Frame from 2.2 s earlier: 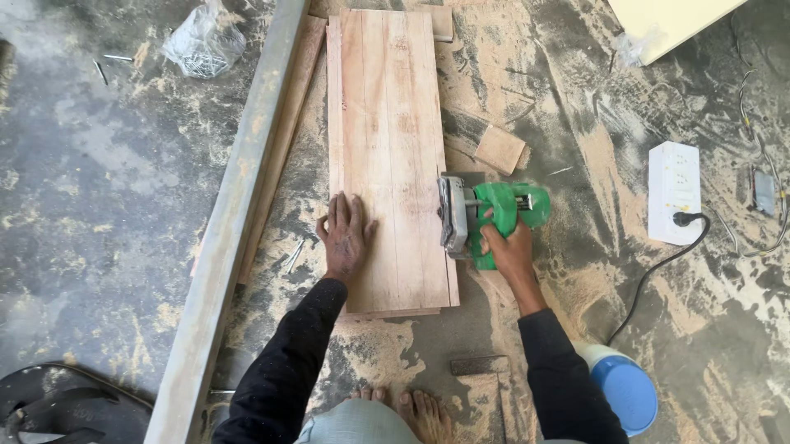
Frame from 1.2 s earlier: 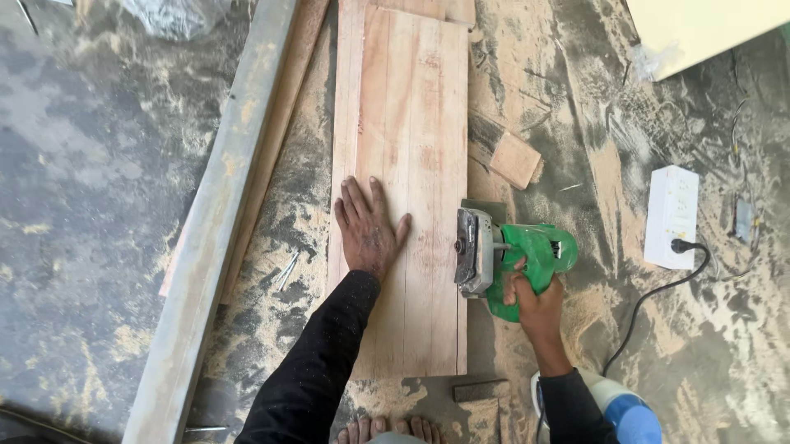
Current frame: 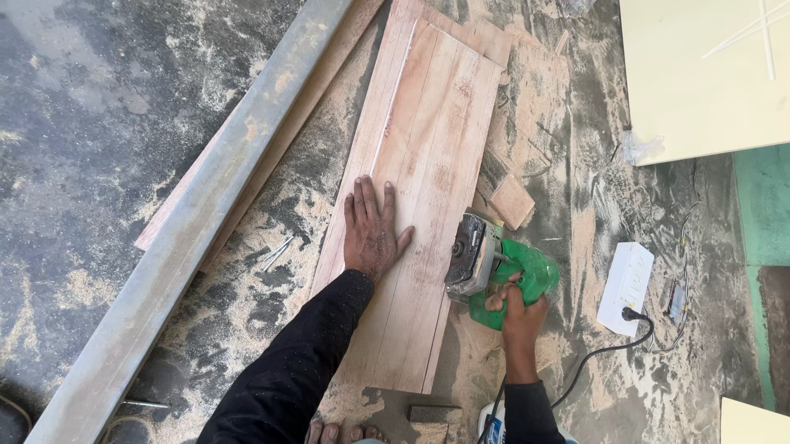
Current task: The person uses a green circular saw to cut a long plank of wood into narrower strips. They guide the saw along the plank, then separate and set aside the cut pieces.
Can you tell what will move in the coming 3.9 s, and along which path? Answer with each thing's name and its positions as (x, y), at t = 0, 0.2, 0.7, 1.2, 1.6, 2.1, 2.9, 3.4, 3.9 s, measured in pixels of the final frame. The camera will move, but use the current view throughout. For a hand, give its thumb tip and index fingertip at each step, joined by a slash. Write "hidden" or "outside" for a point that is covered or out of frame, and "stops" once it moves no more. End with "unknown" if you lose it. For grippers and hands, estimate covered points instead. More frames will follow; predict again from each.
green circular saw: (499, 269) (498, 266) (500, 257) (502, 248) (504, 244) (506, 231) (510, 212) (512, 204) (511, 204)
right hand: (511, 285)/(512, 276) (511, 282)/(512, 270) (508, 272)/(510, 262) (509, 263)/(511, 253) (513, 257)/(513, 251) (514, 243)/(513, 237) (519, 219)/(519, 212) (519, 213)/(520, 201) (516, 213)/(517, 201)

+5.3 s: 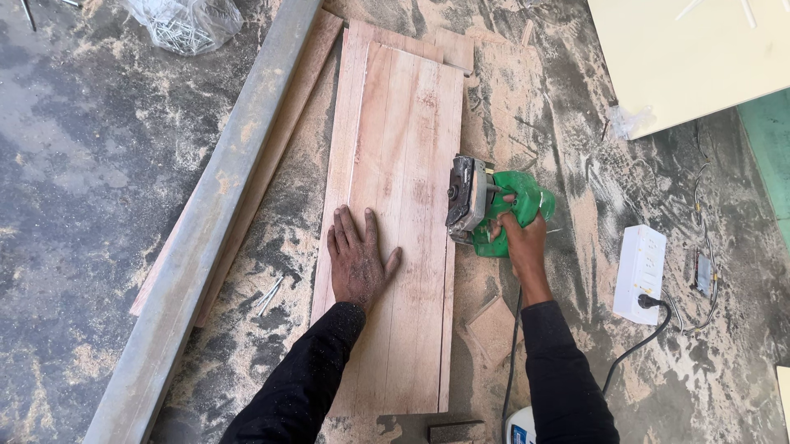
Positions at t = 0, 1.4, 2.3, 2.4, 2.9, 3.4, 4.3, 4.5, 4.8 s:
green circular saw: (497, 205) (491, 203) (491, 203) (491, 203) (495, 201) (499, 201) (498, 186) (498, 184) (499, 175)
white glue bottle with blue lid: (521, 428) (555, 443) outside outside hidden hidden hidden hidden hidden
right hand: (503, 215)/(505, 199) outside/(603, 432) outside (647, 426)/(667, 409) (528, 193)/(502, 188) (528, 192)/(508, 198) (526, 176)/(509, 184) (527, 172)/(510, 183) (527, 164)/(509, 171)

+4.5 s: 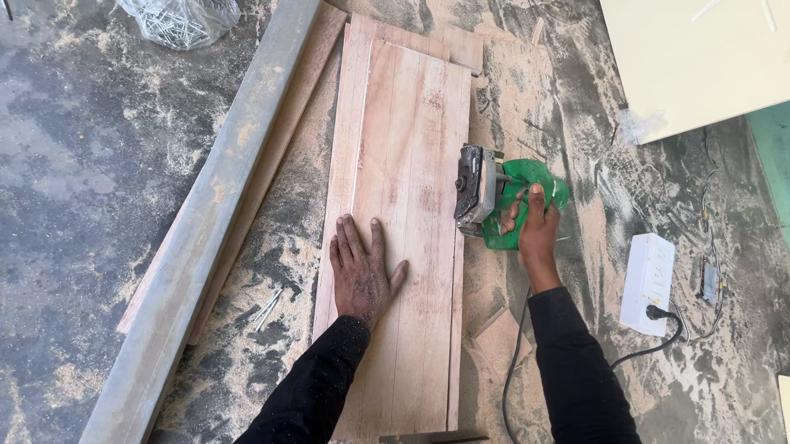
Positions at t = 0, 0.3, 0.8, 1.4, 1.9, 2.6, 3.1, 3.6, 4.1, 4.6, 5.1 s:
green circular saw: (507, 196) (508, 187) (508, 176) (507, 165) (509, 152) (508, 139) (509, 130) (509, 122) (509, 112) (510, 102) (511, 91)
left hand: (404, 258)/(371, 218) (405, 259)/(371, 219) (405, 260)/(371, 220) (406, 264)/(373, 223) (407, 265)/(373, 225) (408, 267)/(372, 226) (408, 271)/(373, 229) (409, 274)/(372, 233) stops
right hand: (538, 185)/(519, 195) (537, 177)/(517, 183) (537, 164)/(519, 172) (540, 151)/(521, 162) (531, 137)/(520, 147) (524, 126)/(519, 134) (525, 117)/(521, 126) (526, 109)/(521, 118) (527, 99)/(523, 107) (526, 89)/(522, 98) (520, 87)/(521, 82)

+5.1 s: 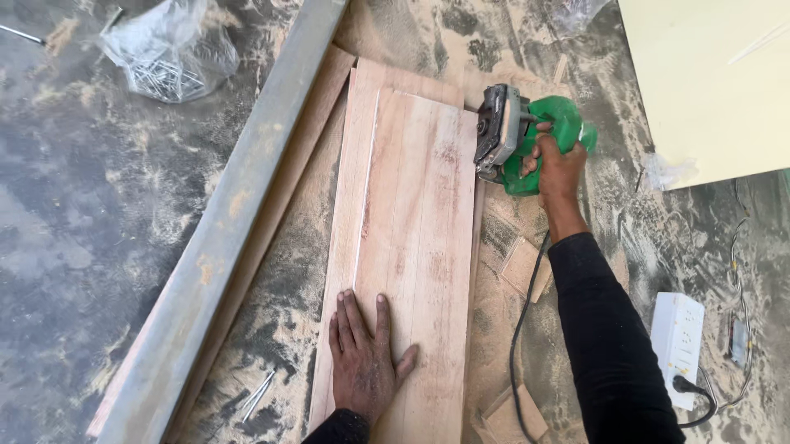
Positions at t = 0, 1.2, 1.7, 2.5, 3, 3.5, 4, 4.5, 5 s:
green circular saw: (531, 139) (576, 369) (585, 388) (594, 392) (592, 402) (592, 408) (607, 425) (622, 436) outside
wide wooden plank: (413, 274) (413, 274) (390, 288) (410, 300) (433, 303) (443, 311) (438, 349) stops
left hand: (417, 342)/(375, 294) (278, 358)/(267, 286) (347, 301)/(290, 263) (387, 321)/(328, 276) (401, 316)/(341, 272) (411, 318)/(352, 273) (419, 327)/(355, 283) (414, 320)/(354, 276) (420, 317)/(380, 273)
right hand: (541, 135)/(541, 129) (615, 413)/(613, 417) (613, 426)/(606, 430) (630, 419)/(622, 413) (626, 432)/(621, 420) (625, 436)/(623, 422) outside outside outside

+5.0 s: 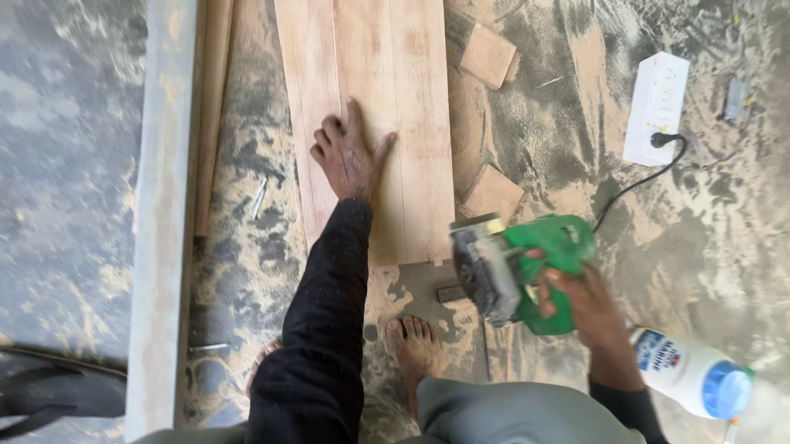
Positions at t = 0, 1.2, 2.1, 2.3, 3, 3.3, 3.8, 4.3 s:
green circular saw: (521, 271) (503, 286) (499, 285) (499, 284) (498, 275) (498, 272) (498, 271) (498, 263)
left hand: (395, 136)/(347, 100) (393, 126)/(363, 99) stops
right hand: (553, 270)/(534, 257) (530, 305)/(522, 289) (523, 310)/(518, 294) (523, 311)/(518, 300) (522, 306)/(518, 289) (521, 300)/(517, 286) (523, 298)/(519, 288) (518, 294)/(516, 286)

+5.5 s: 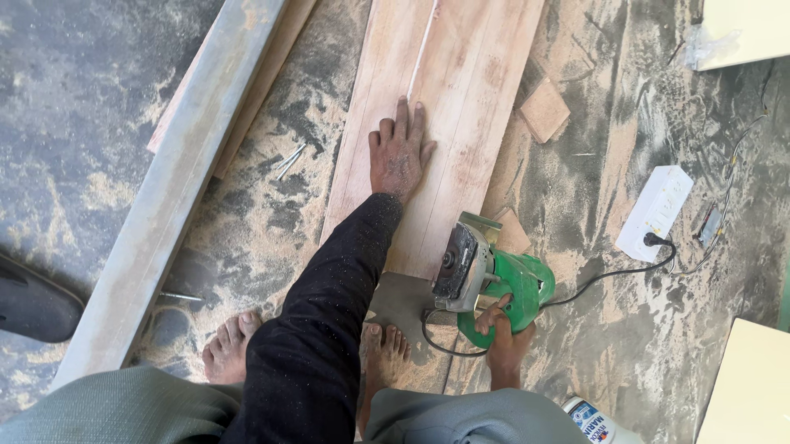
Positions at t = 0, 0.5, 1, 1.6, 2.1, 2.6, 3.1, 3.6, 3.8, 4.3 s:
green circular saw: (490, 279) (493, 265) (495, 256) (499, 246) (502, 238) (504, 229) (507, 220) (509, 210) (510, 207) (512, 200)
right hand: (497, 312)/(499, 302) (498, 298)/(501, 290) (500, 288)/(501, 278) (503, 276)/(504, 267) (507, 264)/(507, 255) (510, 254)/(511, 247) (515, 243)/(515, 235) (515, 233)/(517, 225) (516, 229)/(519, 220) (517, 220)/(519, 210)

